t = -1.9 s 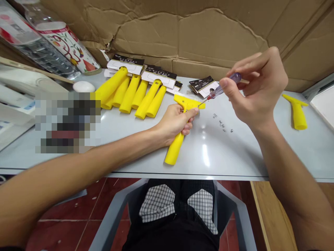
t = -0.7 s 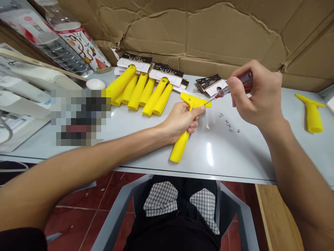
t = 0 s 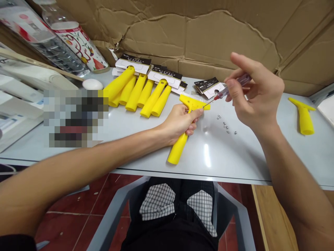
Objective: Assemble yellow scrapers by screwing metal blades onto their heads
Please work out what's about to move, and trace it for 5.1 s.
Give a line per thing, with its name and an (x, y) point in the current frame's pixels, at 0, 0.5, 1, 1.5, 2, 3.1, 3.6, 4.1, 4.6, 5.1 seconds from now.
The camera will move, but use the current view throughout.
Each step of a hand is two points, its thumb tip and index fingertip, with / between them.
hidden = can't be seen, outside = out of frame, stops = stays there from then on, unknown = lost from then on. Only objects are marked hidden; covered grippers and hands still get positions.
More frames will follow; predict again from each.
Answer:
right hand: (228, 81)/(227, 64) (221, 88)/(225, 86) (237, 77)/(230, 86) (228, 79)/(237, 94) (227, 87)/(231, 69) (223, 87)/(235, 76) (225, 87)/(231, 71) (223, 89)/(231, 62) (221, 89)/(235, 67) (220, 90)/(238, 56)

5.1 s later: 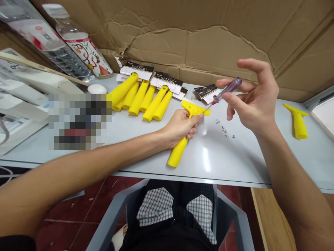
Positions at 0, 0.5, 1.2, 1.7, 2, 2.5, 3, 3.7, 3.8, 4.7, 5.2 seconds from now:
right hand: (218, 97)/(234, 67) (219, 99)/(226, 82) (217, 98)/(224, 81) (216, 99)/(225, 91) (216, 97)/(234, 87) (219, 102)/(229, 73) (219, 99)/(229, 82) (216, 102)/(230, 90) (215, 104)/(233, 94) (216, 100)/(225, 78) (238, 83)/(226, 77)

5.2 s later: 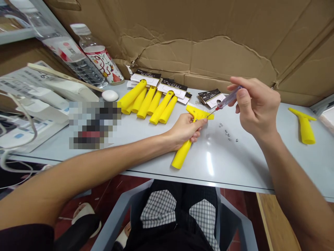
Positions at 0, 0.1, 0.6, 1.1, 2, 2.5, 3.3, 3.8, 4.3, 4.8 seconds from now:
right hand: (239, 89)/(228, 84) (235, 91)/(230, 93) (229, 95)/(231, 86) (226, 97)/(231, 90) (223, 100)/(234, 96) (226, 98)/(232, 83) (223, 100)/(230, 92) (222, 100)/(232, 95) (227, 94)/(234, 100) (231, 99)/(226, 95)

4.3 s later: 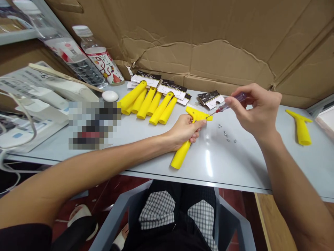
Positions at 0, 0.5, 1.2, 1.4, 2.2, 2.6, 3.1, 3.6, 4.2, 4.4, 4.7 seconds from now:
purple-handled screwdriver: (226, 105) (228, 106) (222, 101) (223, 101) (223, 99) (225, 102) (225, 97) (222, 103) (222, 103) (222, 103) (224, 104)
right hand: (225, 96)/(232, 102) (230, 100)/(224, 97) (215, 101)/(229, 102) (217, 103)/(232, 105) (222, 97)/(229, 100) (220, 97)/(236, 107) (220, 87)/(229, 99) (221, 99)/(227, 102) (219, 101)/(227, 102) (223, 105)/(225, 101) (223, 104)/(229, 105)

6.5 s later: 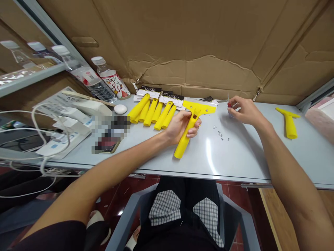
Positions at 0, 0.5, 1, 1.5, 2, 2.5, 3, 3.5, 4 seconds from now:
left hand: (194, 113)/(196, 117) (203, 116)/(199, 112) (197, 117)/(194, 115) (194, 114)/(192, 116) (194, 116)/(190, 116) (196, 117)/(194, 117) (199, 122)/(198, 120) (199, 123)/(198, 120) (201, 125)/(200, 122)
right hand: (230, 111)/(229, 108) (231, 107)/(227, 102) (229, 109)/(225, 105) (229, 109)/(223, 109) (230, 109)/(222, 108) (231, 108)/(225, 105) (227, 118)/(222, 118) (217, 125)/(213, 127) (212, 116)/(210, 118)

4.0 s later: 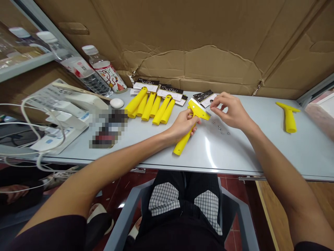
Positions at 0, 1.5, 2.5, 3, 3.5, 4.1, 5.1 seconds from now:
yellow scraper: (188, 128) (186, 121) (188, 123) (187, 124) (187, 124) (192, 132) (190, 127)
purple-handled screwdriver: (227, 103) (227, 103) (227, 103) (232, 105) (232, 105) (232, 105) (231, 109)
left hand: (201, 119)/(200, 116) (196, 117)/(203, 112) (198, 110)/(194, 107) (198, 109)/(193, 108) (198, 109)/(193, 108) (207, 116)/(200, 115) (201, 112)/(197, 111)
right hand: (212, 109)/(209, 112) (202, 109)/(210, 108) (232, 106)/(226, 101) (223, 122)/(219, 122) (222, 125)/(218, 128) (204, 112)/(202, 112) (229, 110)/(229, 109)

